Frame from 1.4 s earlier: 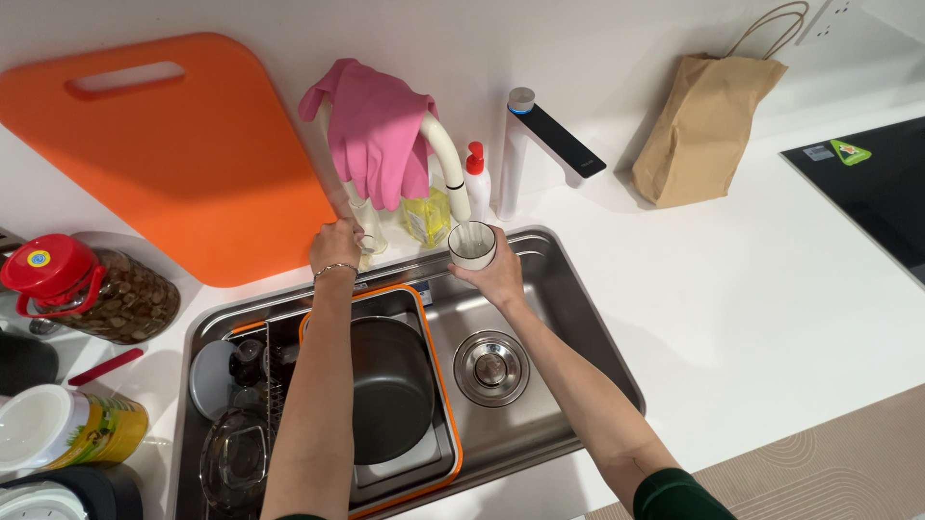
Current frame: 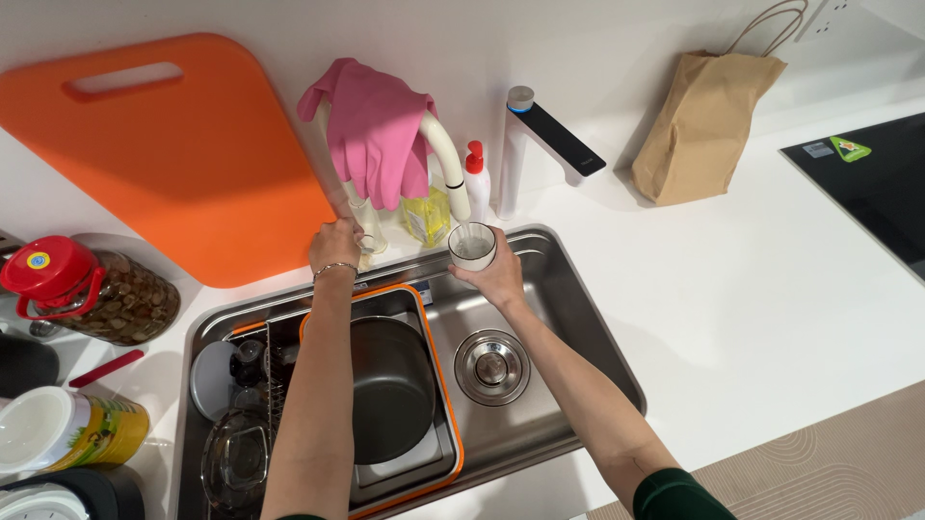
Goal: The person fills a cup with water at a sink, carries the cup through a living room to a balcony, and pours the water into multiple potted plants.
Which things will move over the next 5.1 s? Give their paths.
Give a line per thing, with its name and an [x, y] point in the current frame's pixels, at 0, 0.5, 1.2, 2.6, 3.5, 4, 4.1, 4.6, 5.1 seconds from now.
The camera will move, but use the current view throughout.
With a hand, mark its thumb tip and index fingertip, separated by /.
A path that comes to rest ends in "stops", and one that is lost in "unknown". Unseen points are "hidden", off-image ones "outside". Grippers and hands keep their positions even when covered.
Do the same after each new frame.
white cup with dark rim: [471, 246] [472, 246] [472, 251] [525, 356] [480, 266] [473, 256] stops
left hand: [358, 235]/[357, 235] [409, 244]/[412, 212] [405, 272]/[382, 234] [458, 321]/[461, 315] [454, 279]/[438, 263] [362, 232]/[354, 232] [358, 236]/[355, 240] [356, 237]/[351, 240] [364, 243]/[351, 231]
right hand: [450, 269]/[481, 231] [449, 268]/[481, 231] [448, 272]/[480, 234] [534, 387]/[529, 337] [465, 290]/[488, 252] [454, 279]/[481, 239] stops

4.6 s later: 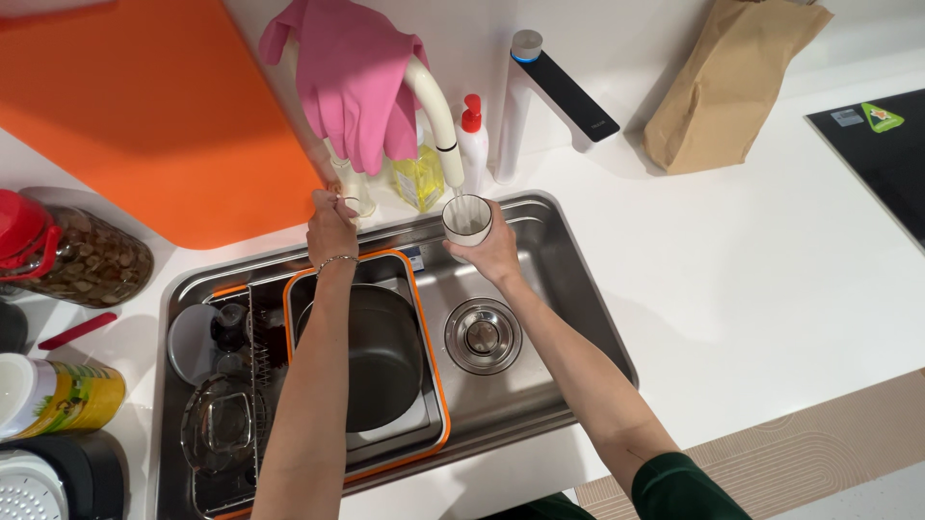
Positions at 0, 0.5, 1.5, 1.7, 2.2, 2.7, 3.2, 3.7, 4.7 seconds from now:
white cup with dark rim: [467, 221] [466, 217] [473, 219] [474, 221] [475, 224] [472, 225] [471, 224] [476, 230] [548, 302]
left hand: [340, 199]/[334, 203] [348, 206]/[335, 193] [519, 308]/[493, 218] [506, 298]/[478, 219] [441, 211]/[450, 202] [438, 212]/[448, 209] [340, 202]/[336, 199] [350, 196]/[331, 196] [577, 337]/[546, 285]
right hand: [445, 244]/[477, 203] [443, 241]/[474, 201] [453, 244]/[488, 205] [449, 243]/[485, 204] [453, 249]/[484, 209] [450, 251]/[482, 211] [448, 246]/[480, 208] [453, 253]/[487, 211] [577, 329]/[598, 277]

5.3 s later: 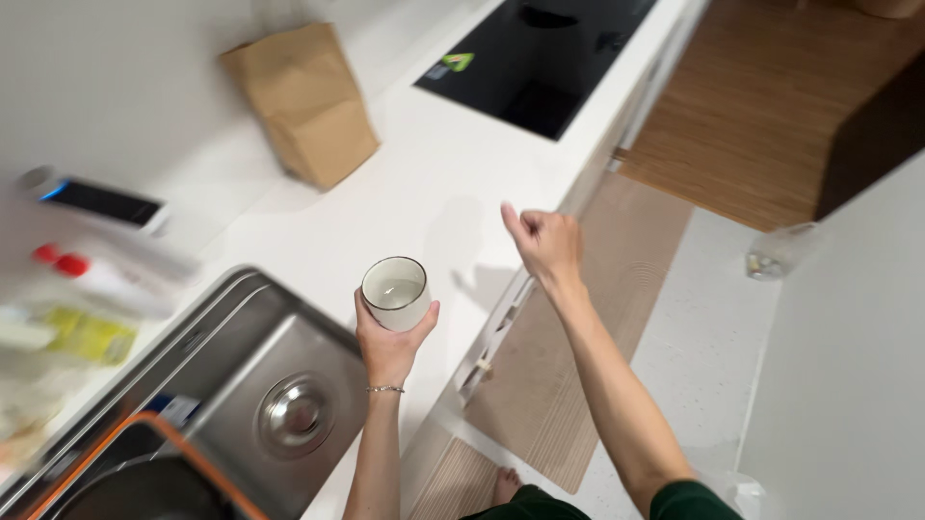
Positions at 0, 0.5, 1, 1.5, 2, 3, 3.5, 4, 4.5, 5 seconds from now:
white cup with dark rim: [396, 293] [599, 238] [718, 151] [836, 59] outside outside outside outside outside outside
left hand: [436, 304]/[386, 282] [622, 264]/[592, 226] [723, 185]/[708, 146] [792, 104]/[804, 46] [792, 12]/outside outside outside outside outside outside
right hand: [501, 214]/[523, 245] [580, 265]/[614, 211] [690, 151]/[728, 131] [802, 61]/[840, 53] outside outside outside outside outside outside

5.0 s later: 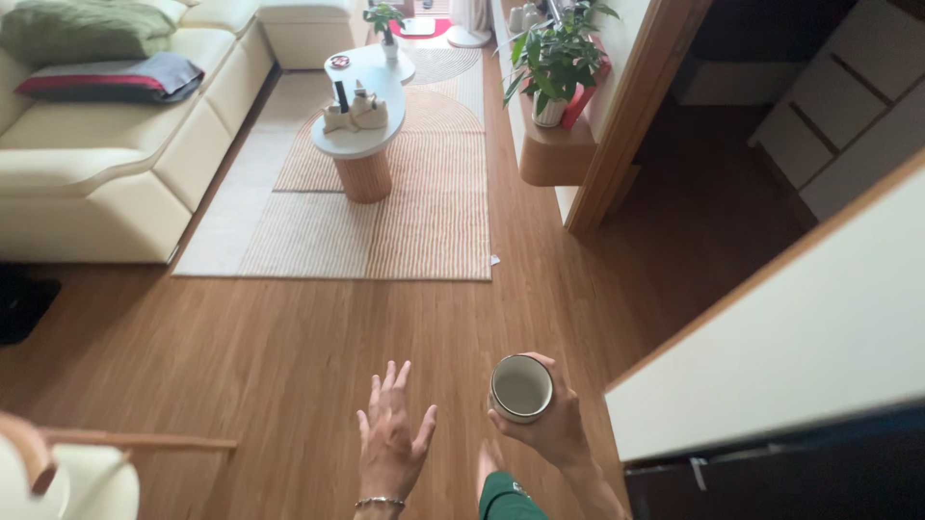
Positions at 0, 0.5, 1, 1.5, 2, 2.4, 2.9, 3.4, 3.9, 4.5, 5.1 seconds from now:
white cup with dark rim: [520, 389] [466, 160] [447, 51] outside outside outside outside outside outside outside outside
left hand: [433, 409]/[403, 359] [410, 197]/[385, 169] [406, 81]/[392, 60] [425, 9]/outside outside outside outside outside outside outside outside
right hand: [492, 412]/[521, 358] [447, 176]/[466, 143] [430, 60]/[451, 40] outside outside outside outside outside outside outside outside

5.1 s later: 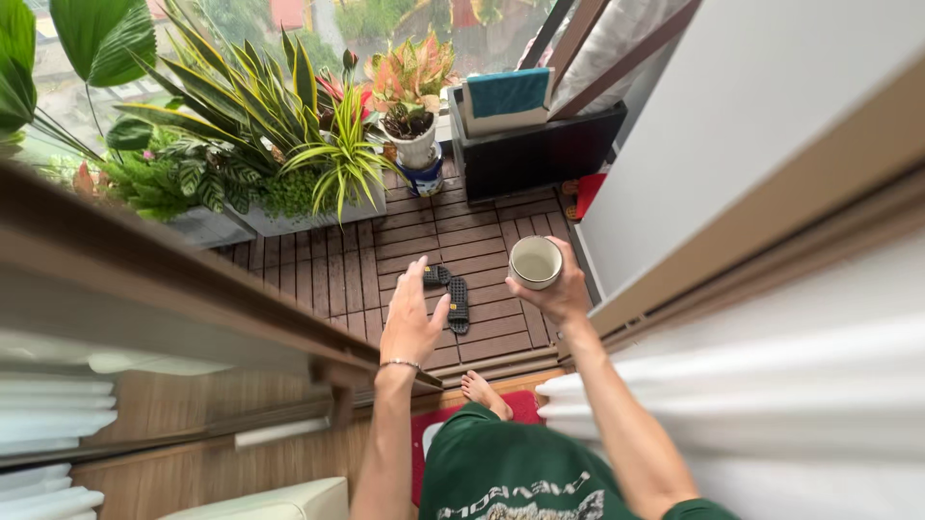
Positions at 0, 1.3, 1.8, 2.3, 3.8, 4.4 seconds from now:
white cup with dark rim: [535, 263] [446, 197] [446, 155] [462, 84] [438, 48] [404, 4]
left hand: [447, 300]/[423, 257] [413, 291]/[375, 266] [388, 296]/[351, 282] [363, 172]/[329, 163] [351, 103]/[323, 88] [320, 47]/[296, 23]
right hand: [508, 280]/[545, 238] [431, 223]/[443, 176] [432, 176]/[443, 136] [447, 104]/[458, 65] [422, 65]/[437, 31] [394, 22]/outside

